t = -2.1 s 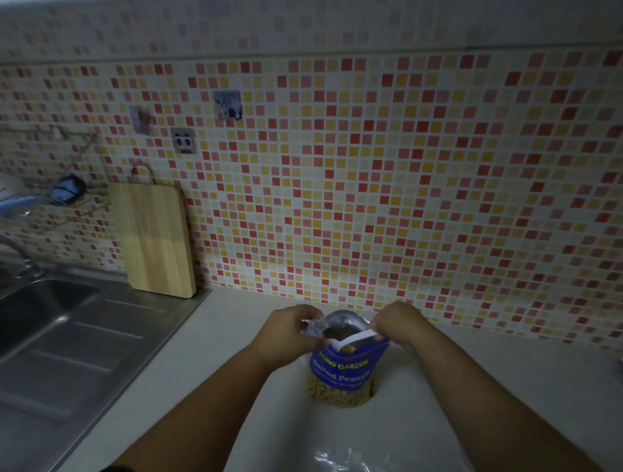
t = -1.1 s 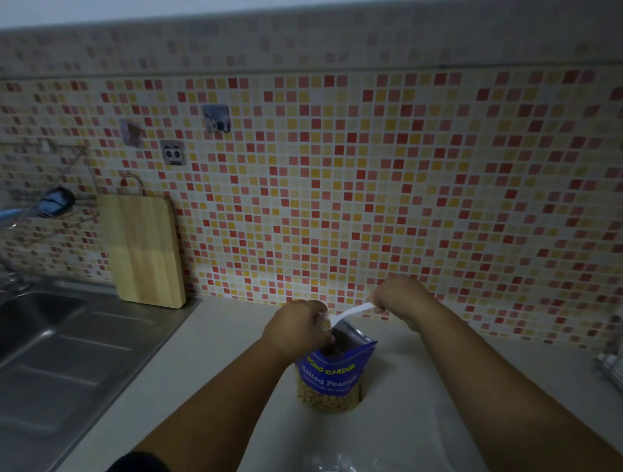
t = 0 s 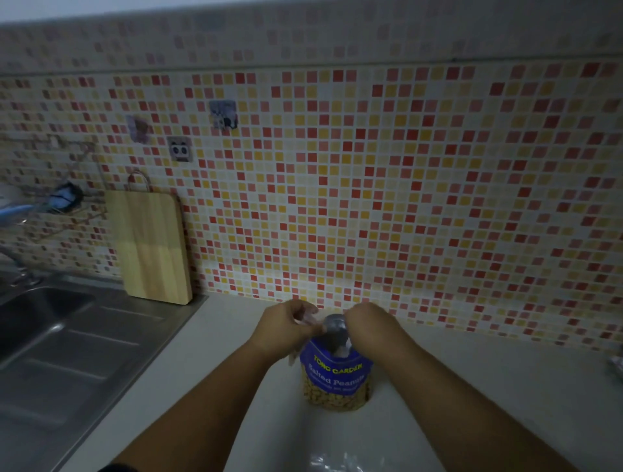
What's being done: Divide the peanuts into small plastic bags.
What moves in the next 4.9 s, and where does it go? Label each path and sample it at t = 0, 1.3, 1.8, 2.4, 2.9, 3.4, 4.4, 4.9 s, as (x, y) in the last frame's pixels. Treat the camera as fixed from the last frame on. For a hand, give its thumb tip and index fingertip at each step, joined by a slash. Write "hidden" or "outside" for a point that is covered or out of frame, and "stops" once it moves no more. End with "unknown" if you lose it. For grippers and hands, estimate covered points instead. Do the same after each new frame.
white plastic spoon: (348, 345) (364, 317) (361, 308) (331, 283) (347, 341) hidden hidden hidden
small clear bag of peanuts: (308, 323) (309, 322) (327, 317) (321, 302) (316, 322) (337, 333) outside outside
left hand: (323, 324)/(316, 309) (322, 331)/(314, 306) (341, 328)/(334, 303) (337, 305)/(327, 291) (331, 302)/(321, 288) (336, 299)/(332, 295) (279, 459)/(279, 470) (275, 456)/(275, 464)
right hand: (352, 344)/(358, 333) (397, 314)/(392, 319) (395, 298)/(387, 303) (344, 255)/(341, 253) (353, 323)/(352, 320) (338, 308)/(339, 306) (304, 461)/(301, 471) (306, 458)/(313, 454)

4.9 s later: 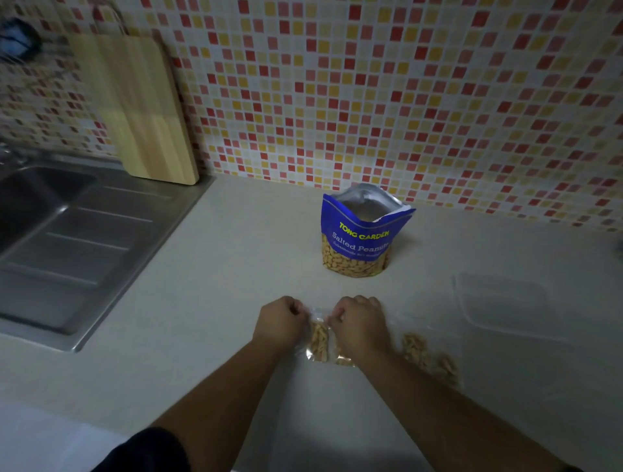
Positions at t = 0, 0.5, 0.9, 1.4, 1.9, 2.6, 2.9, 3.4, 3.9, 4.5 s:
small clear bag of peanuts: (446, 367) (446, 367) (453, 364) (461, 360) (459, 361) (482, 314) (527, 280) (520, 277) (518, 268) (473, 357)
left hand: (301, 308)/(302, 313) (299, 306)/(299, 314) (364, 295)/(362, 302) (426, 315)/(430, 316) (431, 324)/(433, 317) (449, 300)/(451, 302) (482, 244)/(483, 253) (468, 238)/(473, 251) (452, 235)/(458, 244) (416, 306)/(423, 311)
right hand: (330, 309)/(335, 308) (331, 307)/(336, 310) (402, 293)/(407, 308) (462, 321)/(467, 327) (464, 333)/(465, 337) (471, 306)/(466, 301) (494, 252)/(490, 250) (480, 244)/(476, 243) (498, 245)/(502, 250) (467, 337)/(467, 346)

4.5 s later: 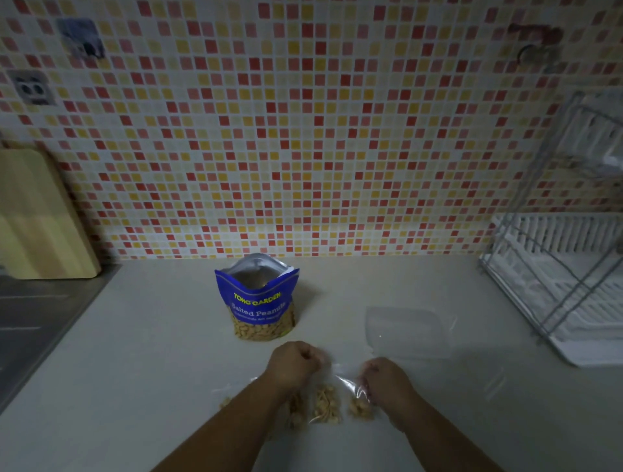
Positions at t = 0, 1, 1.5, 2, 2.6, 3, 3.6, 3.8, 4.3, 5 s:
small clear bag of peanuts: (325, 402) (326, 368) (326, 324) (321, 324) (289, 320) (317, 374) (333, 407) (332, 407) (324, 421) (324, 421)
small clear bag of peanuts: (358, 397) (360, 416) stops
left hand: (316, 359)/(324, 362) (314, 356)/(316, 345) (313, 297)/(318, 302) (314, 296)/(317, 306) (281, 304)/(283, 314) (303, 345)/(307, 353) (310, 375)/(315, 379) (293, 367)/(296, 364) (267, 375)/(267, 370) (275, 366)/(280, 372)
right hand: (367, 376)/(364, 386) (328, 355)/(329, 359) (324, 302)/(323, 303) (330, 302)/(327, 303) (353, 311)/(352, 311) (336, 348)/(336, 356) (346, 379)/(349, 395) (336, 383)/(338, 382) (289, 411)/(292, 392) (288, 368)/(287, 368)

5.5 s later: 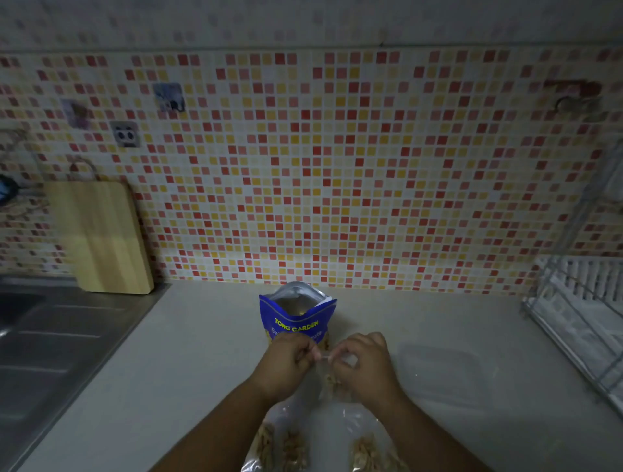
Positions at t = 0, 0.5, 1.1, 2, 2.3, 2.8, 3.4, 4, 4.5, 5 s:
small clear bag of peanuts: (294, 445) (294, 445) (293, 442) (292, 439) (290, 440) (296, 402) (306, 342) (305, 336) (306, 338) (312, 391)
small clear bag of peanuts: (332, 378) (337, 370) (334, 437) (323, 448) stops
left hand: (315, 355)/(319, 363) (315, 340)/(319, 347) (311, 403)/(312, 408) (272, 404)/(277, 396) (279, 405)/(280, 399) (285, 393)/(287, 389) (305, 317)/(306, 320) (304, 301)/(306, 311) (300, 301)/(305, 307) (303, 350)/(304, 359)
right hand: (332, 358)/(331, 361) (352, 347)/(352, 350) (345, 406)/(346, 412) (292, 429)/(299, 412) (295, 442)/(302, 424) (310, 386)/(308, 384) (307, 320)/(309, 319) (325, 309)/(322, 309) (338, 307)/(339, 314) (337, 355)/(333, 360)

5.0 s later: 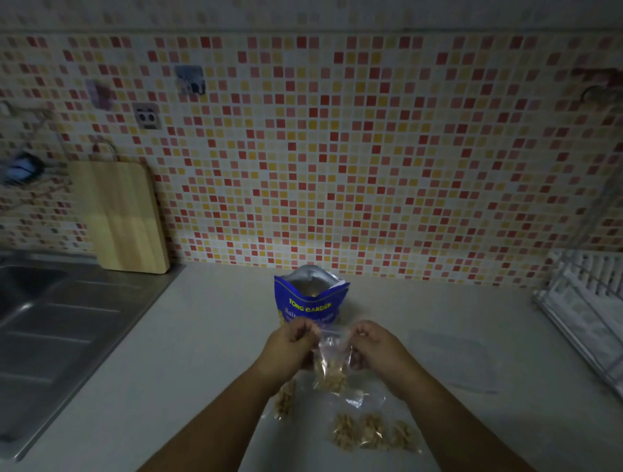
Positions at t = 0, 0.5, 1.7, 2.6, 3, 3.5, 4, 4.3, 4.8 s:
small clear bag of peanuts: (283, 400) hidden (280, 388) (315, 308) (328, 303) (329, 303) (330, 302) (324, 353) (297, 411)
small clear bag of peanuts: (332, 364) (322, 408) (317, 410) stops
left hand: (318, 332)/(319, 340) (304, 386)/(306, 393) (272, 376)/(273, 373) (312, 299)/(315, 303) (324, 290)/(330, 293) (319, 284)/(324, 290) (319, 281)/(322, 286) (314, 318)/(313, 324) (285, 384)/(285, 386)
right hand: (350, 338)/(346, 342) (336, 394)/(334, 395) (296, 372)/(292, 365) (320, 296)/(317, 296) (328, 293)/(331, 295) (348, 293)/(348, 299) (353, 286)/(353, 293) (344, 323)/(340, 329) (316, 380)/(312, 382)

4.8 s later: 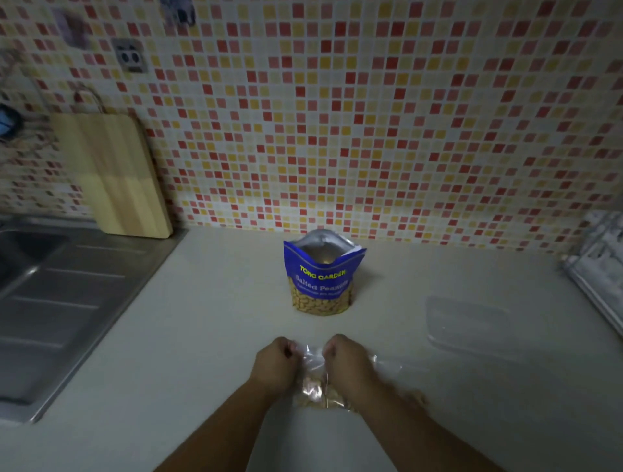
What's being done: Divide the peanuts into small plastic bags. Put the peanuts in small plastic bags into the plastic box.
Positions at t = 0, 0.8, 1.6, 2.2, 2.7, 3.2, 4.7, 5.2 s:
small clear bag of peanuts: (311, 380) (355, 385) stops
clear plastic box with lid: (472, 328) (472, 328) (466, 327) (468, 361) (485, 400) (482, 400) (481, 394) (481, 393)
left hand: (297, 348)/(297, 350) (368, 294)/(369, 288) (433, 288)/(423, 291) (437, 313)/(427, 324) (455, 358)/(437, 354) (449, 424)/(432, 351) (478, 436)/(441, 349) (482, 427)/(446, 355)
right hand: (330, 345)/(325, 346) (396, 288)/(397, 287) (513, 314)/(512, 311) (520, 347)/(513, 339) (539, 384)/(532, 375) (505, 397)/(527, 360) (488, 438)/(459, 349) (474, 437)/(451, 352)

